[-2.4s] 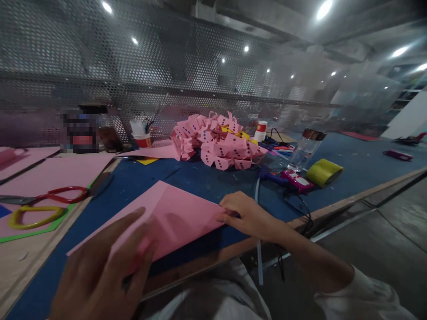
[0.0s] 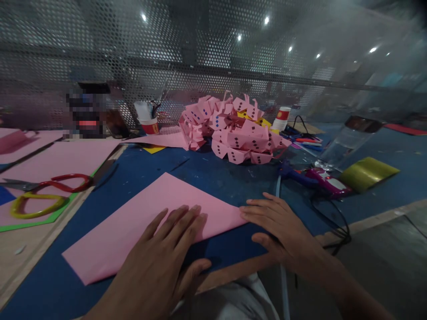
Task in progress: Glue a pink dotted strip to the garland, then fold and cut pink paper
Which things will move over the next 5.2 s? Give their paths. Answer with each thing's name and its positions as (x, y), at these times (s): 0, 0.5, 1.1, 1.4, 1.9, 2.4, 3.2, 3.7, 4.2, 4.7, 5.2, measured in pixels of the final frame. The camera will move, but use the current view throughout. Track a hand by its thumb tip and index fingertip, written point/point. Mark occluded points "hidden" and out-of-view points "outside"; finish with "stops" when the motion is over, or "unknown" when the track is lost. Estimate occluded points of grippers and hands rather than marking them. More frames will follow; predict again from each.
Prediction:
pink paper sheet: (148, 222) (148, 221) (158, 218) (160, 217) (153, 221) (151, 221) (151, 220) (154, 222) (155, 222) stops
left hand: (207, 262)/(207, 216) (206, 259)/(211, 219) (200, 259)/(208, 220) (200, 256)/(209, 218) (209, 260)/(211, 221) (211, 259)/(211, 219) (212, 264)/(218, 222) (209, 264)/(216, 222) (210, 265)/(219, 223) stops
right hand: (251, 235)/(242, 218) (254, 228)/(244, 214) (265, 217)/(256, 212) (271, 216)/(258, 213) (264, 220)/(258, 215) (263, 220)/(258, 217) (263, 219)/(258, 217) (263, 217)/(256, 213) (267, 212)/(263, 218) stops

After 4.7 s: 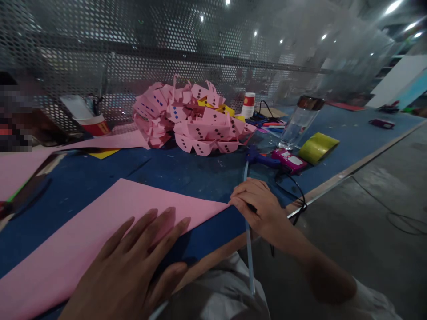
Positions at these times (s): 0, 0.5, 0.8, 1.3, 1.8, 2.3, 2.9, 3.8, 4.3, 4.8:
pink paper sheet: (103, 238) (103, 238) (103, 238) (101, 239) (101, 239) (99, 234) (95, 241) (99, 242) (97, 244) (96, 244)
left hand: (182, 267)/(187, 223) (180, 269)/(187, 224) (181, 269)/(188, 225) (182, 271)/(188, 225) (186, 270)/(191, 225) (186, 265)/(193, 226) (191, 267)/(195, 224) (190, 268)/(195, 224) stops
right hand: (233, 199)/(232, 205) (232, 201)/(233, 207) (231, 201)/(233, 207) (232, 201)/(232, 207) (232, 201)/(232, 207) (231, 201)/(232, 208) (233, 201)/(233, 208) (234, 200)/(231, 204) (210, 241)/(203, 226) (206, 244)/(201, 229)

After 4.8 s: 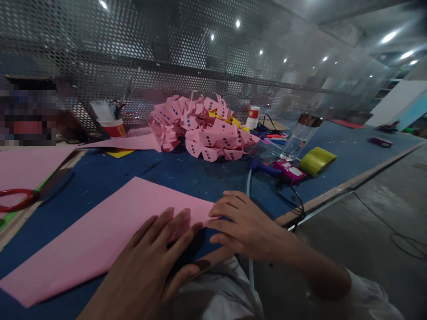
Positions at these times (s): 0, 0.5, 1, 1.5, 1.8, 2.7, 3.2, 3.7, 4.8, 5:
left hand: (194, 266)/(200, 227) (196, 268)/(202, 228) (195, 266)/(199, 230) (196, 265)/(201, 229) (195, 262)/(200, 229) (198, 222)/(198, 225) (190, 227)/(193, 228) (182, 232)/(189, 227) (179, 233)/(183, 227) (177, 233)/(183, 226)
right hand: (212, 240)/(208, 228) (211, 242)/(206, 229) (215, 242)/(209, 228) (229, 232)/(225, 223) (241, 215)/(242, 216) (221, 214)/(222, 213) stops

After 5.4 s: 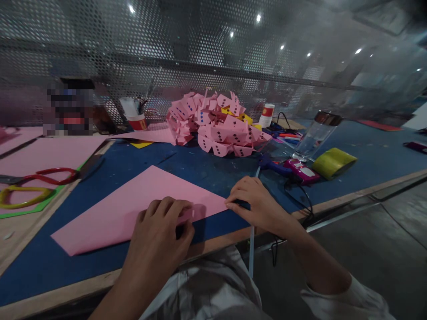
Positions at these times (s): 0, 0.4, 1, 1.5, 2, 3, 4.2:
left hand: (185, 219)/(191, 210) (180, 220)/(187, 207) (177, 230)/(189, 222) (188, 250)/(187, 226) (184, 256)/(182, 228) (174, 264)/(169, 229) (132, 280)/(129, 242)

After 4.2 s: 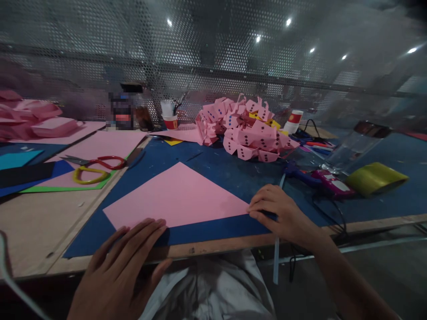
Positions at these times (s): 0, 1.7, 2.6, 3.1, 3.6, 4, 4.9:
pink paper sheet: (175, 198) (175, 200) (173, 205) (169, 204) (182, 198) (201, 203) (195, 228)
left hand: (165, 259)/(166, 225) (115, 234)/(117, 208) (141, 248)/(147, 215) (130, 250)/(149, 244) (170, 247)/(175, 251) (140, 202)/(168, 192) (143, 238)/(158, 206)
right hand: (252, 214)/(250, 216) (251, 215)/(249, 215) (240, 199)/(237, 195) (230, 199)/(227, 194) (205, 222)/(198, 217) (234, 206)/(227, 201) (237, 213)/(232, 196)

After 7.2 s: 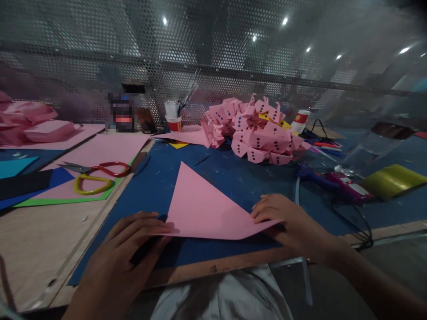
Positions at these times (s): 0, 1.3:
pink paper sheet: (206, 213) (210, 203)
left hand: (164, 238)/(171, 230) (175, 232)/(173, 225)
right hand: (261, 226)/(254, 227) (252, 215)/(254, 214)

